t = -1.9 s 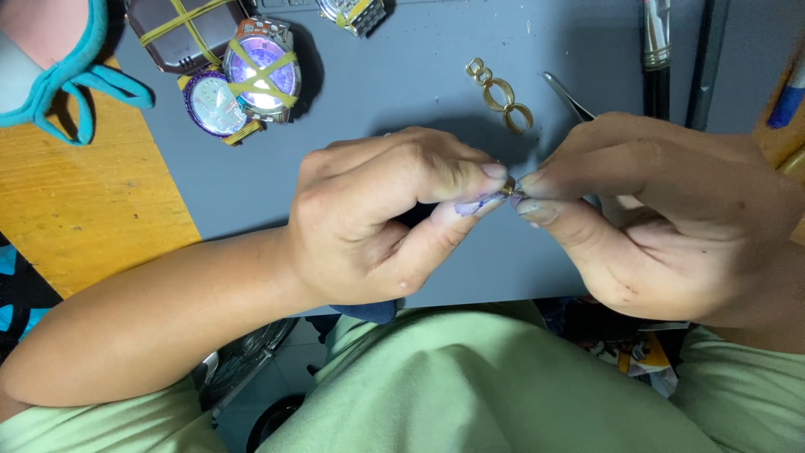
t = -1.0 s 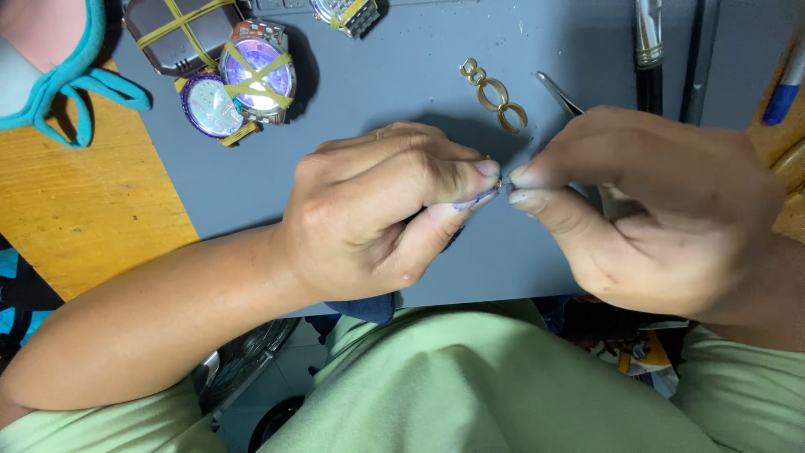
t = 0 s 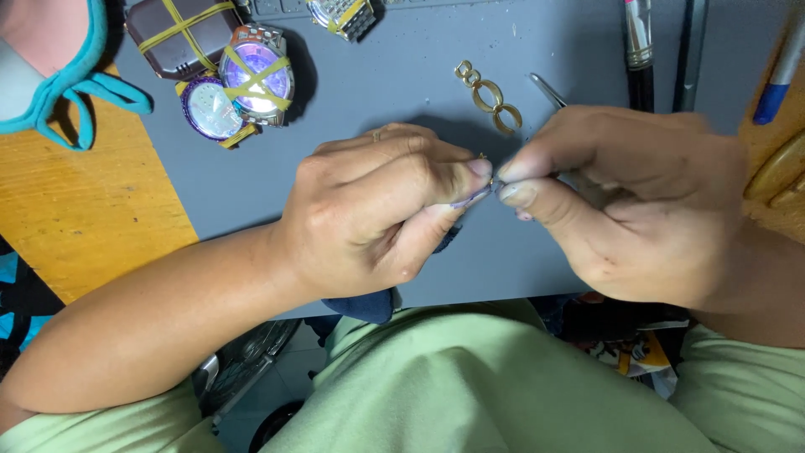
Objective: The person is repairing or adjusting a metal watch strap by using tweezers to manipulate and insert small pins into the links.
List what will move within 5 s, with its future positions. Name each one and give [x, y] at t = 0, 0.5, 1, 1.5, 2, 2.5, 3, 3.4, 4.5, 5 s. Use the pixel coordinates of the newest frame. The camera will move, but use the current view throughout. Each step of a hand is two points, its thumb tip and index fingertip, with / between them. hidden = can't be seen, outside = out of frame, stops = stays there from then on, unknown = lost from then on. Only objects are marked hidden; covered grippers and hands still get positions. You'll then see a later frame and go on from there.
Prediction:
gold watch with link strap: [489, 184] [485, 176] [487, 178] [482, 176] [483, 174] [483, 152] [486, 147] [474, 122] [463, 137] [444, 137]
small metal pin punch: [498, 184] [493, 175] [494, 181] [493, 179] [490, 175] [498, 161] [503, 160] [531, 166] [505, 158] [507, 154]
left hand: [466, 182]/[470, 188] [459, 181]/[471, 179] [461, 178]/[470, 182] [457, 182]/[469, 181] [460, 176]/[468, 178] [467, 166]/[454, 122] [469, 156]/[466, 137] [462, 142]/[453, 114] [456, 158]/[451, 129] [454, 148]/[449, 64]
right hand: [509, 181]/[517, 174] [521, 205]/[513, 173] [498, 179]/[511, 183] [513, 174]/[507, 174] [518, 188]/[515, 170] [518, 164]/[512, 149] [519, 176]/[517, 160] [544, 168]/[550, 133] [513, 154]/[516, 136] [519, 151]/[512, 135]

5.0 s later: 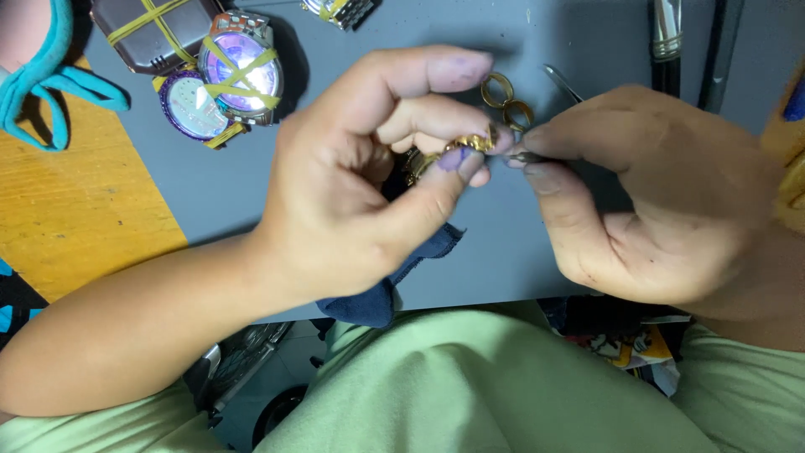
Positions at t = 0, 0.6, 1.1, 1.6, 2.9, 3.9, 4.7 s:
gold watch with link strap: [460, 146] [489, 181] [519, 219] [449, 200] [478, 171] [496, 157] [498, 165]
small metal pin punch: [525, 157] [558, 211] [551, 210] [520, 174] [520, 167] [520, 175] [519, 184]
left hand: [470, 158]/[468, 64] [490, 249]/[536, 221] [482, 216]/[506, 170] [476, 157]/[475, 133] [476, 162]/[479, 131] [463, 171]/[433, 107] [469, 181]/[433, 120]
right hand: [537, 155]/[531, 137] [572, 228]/[567, 184] [571, 217]/[574, 182] [532, 182]/[523, 166] [524, 177]/[540, 177] [534, 194]/[544, 154] [536, 202]/[549, 169]

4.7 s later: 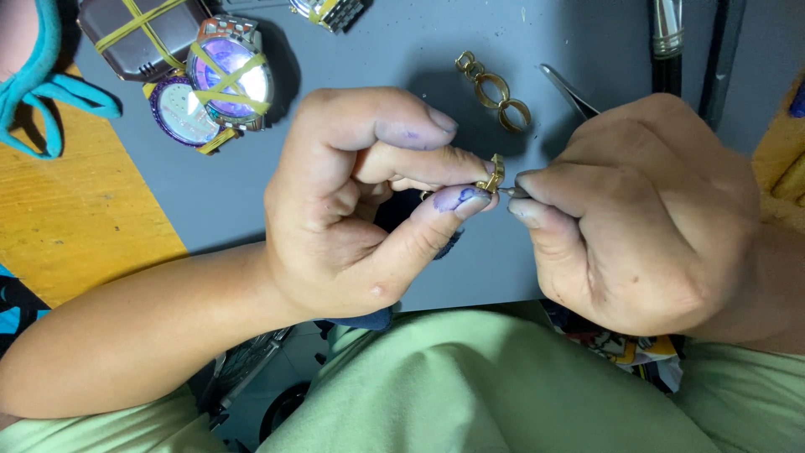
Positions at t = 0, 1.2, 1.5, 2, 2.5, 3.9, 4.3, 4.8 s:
gold watch with link strap: [491, 177] [495, 179] [503, 187] [499, 188] [501, 187] [485, 162] [458, 204] [458, 176]
small metal pin punch: [514, 193] [519, 197] [521, 202] [521, 202] [521, 203] [499, 174] [498, 144] [486, 180]
left hand: [462, 192]/[422, 133] [467, 189]/[432, 122] [474, 193]/[450, 117] [471, 195]/[455, 120] [470, 194]/[454, 119] [457, 178]/[484, 187] [471, 168]/[475, 108] [463, 153]/[466, 85]
right hand: [531, 212]/[545, 177] [534, 221]/[546, 182] [537, 226]/[549, 186] [534, 225]/[546, 185] [531, 233]/[549, 193] [511, 178]/[531, 186] [521, 146]/[543, 149] [498, 172]/[498, 174]

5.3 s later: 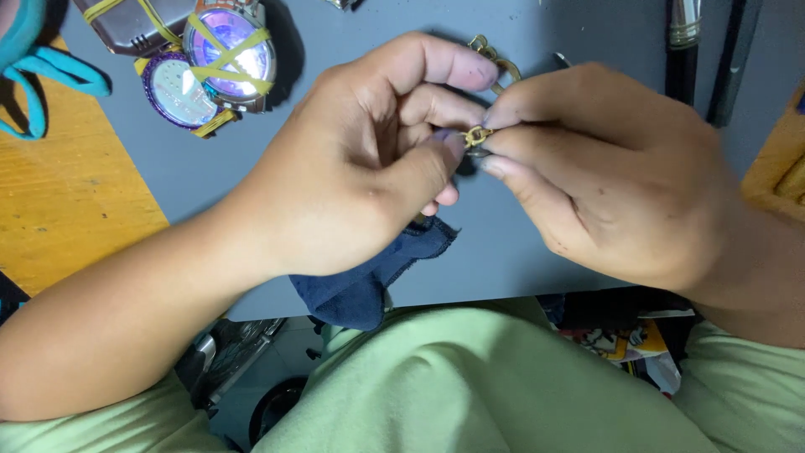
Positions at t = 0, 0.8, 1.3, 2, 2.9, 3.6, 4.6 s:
gold watch with link strap: [473, 138] [503, 116] [497, 95] [487, 89] [472, 104] [477, 106] [495, 98]
small metal pin punch: [479, 152] hidden hidden hidden hidden hidden [574, 126]
left hand: [462, 140]/[490, 85] [487, 83]/[496, 85] [485, 73]/[465, 89] [479, 79]/[458, 93] [446, 78]/[418, 128] [464, 85]/[445, 99] [464, 104]/[480, 93]
right hand: [496, 159]/[496, 149] [543, 98]/[538, 103] [521, 87]/[521, 87] [507, 85]/[505, 103] [518, 87]/[500, 97] [503, 103]/[509, 102] [569, 138]/[576, 109]

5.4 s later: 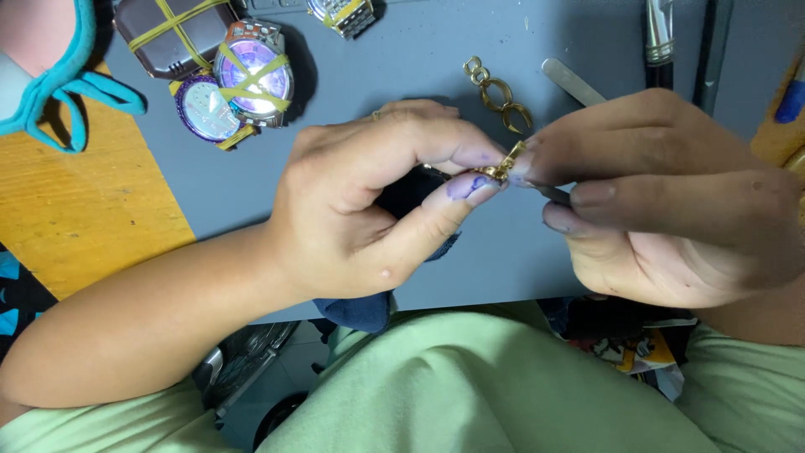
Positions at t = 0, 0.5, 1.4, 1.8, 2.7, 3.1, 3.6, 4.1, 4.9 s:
gold watch with link strap: [496, 170] [494, 197] [492, 193] [492, 189] [483, 190] [485, 188] [479, 176] [422, 150] [385, 231]
gold oval-link strap piece: [497, 94] [497, 94] [497, 94] [497, 94] [497, 94] [497, 94] [497, 94] [497, 94] [511, 144]
small metal pin punch: [551, 193] [542, 211] [539, 207] [534, 200] [523, 194] [525, 193] [562, 134] hidden hidden
left hand: [485, 177]/[489, 159] [483, 204]/[487, 186] [482, 201]/[486, 183] [486, 203]/[486, 179] [482, 197]/[483, 186] [483, 199]/[484, 188] [473, 199]/[464, 184] [427, 154]/[424, 143] [442, 163]/[439, 167]
right hand: [553, 199]/[568, 195] [539, 215]/[576, 208] [542, 203]/[570, 197] [538, 201]/[553, 197] [529, 191]/[541, 198] [533, 200]/[540, 196] [577, 139]/[602, 117] [475, 127]/[495, 70] [514, 135]/[508, 132]

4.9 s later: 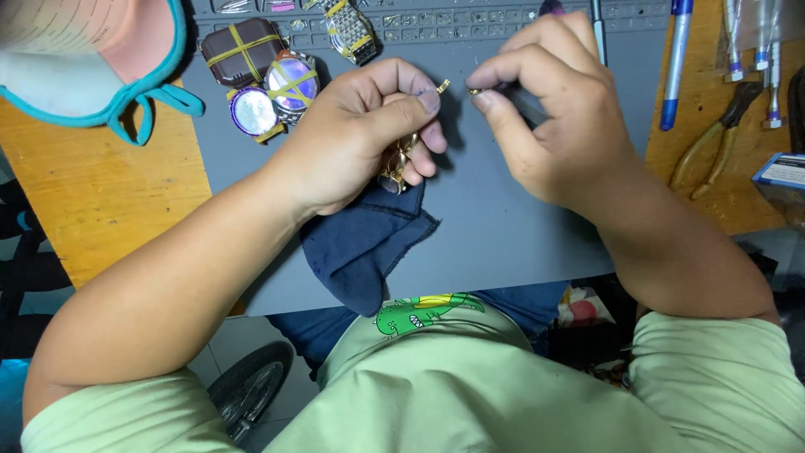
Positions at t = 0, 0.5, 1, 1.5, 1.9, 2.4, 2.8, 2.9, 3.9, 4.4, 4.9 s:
gold watch with link strap: [399, 157] [401, 161] [401, 150] [399, 154] [444, 132] [440, 133] [390, 171] [389, 171] [376, 171] [381, 181] [437, 142]
gold oval-link strap piece: [477, 92] [470, 106] [452, 119] [466, 127] [468, 131] [465, 129] [459, 126] [457, 127] [449, 130] [451, 127] [454, 149]
left hand: [436, 102]/[434, 111] [442, 120]/[448, 130] [435, 106]/[439, 137] [439, 113]/[444, 142] [440, 121]/[439, 150] [437, 119]/[445, 145] [434, 112]/[438, 138] [435, 114]/[435, 142] [430, 96]/[410, 146] [432, 120]/[428, 141] [436, 143]/[421, 159]
right hand: [478, 87]/[474, 82] [476, 97]/[476, 93] [467, 120]/[462, 113] [456, 130]/[480, 121] [455, 135]/[479, 126] [459, 127]/[473, 122] [457, 130]/[467, 116] [453, 126]/[461, 116] [444, 120]/[452, 127] [447, 117]/[453, 128] [447, 144]/[456, 151]

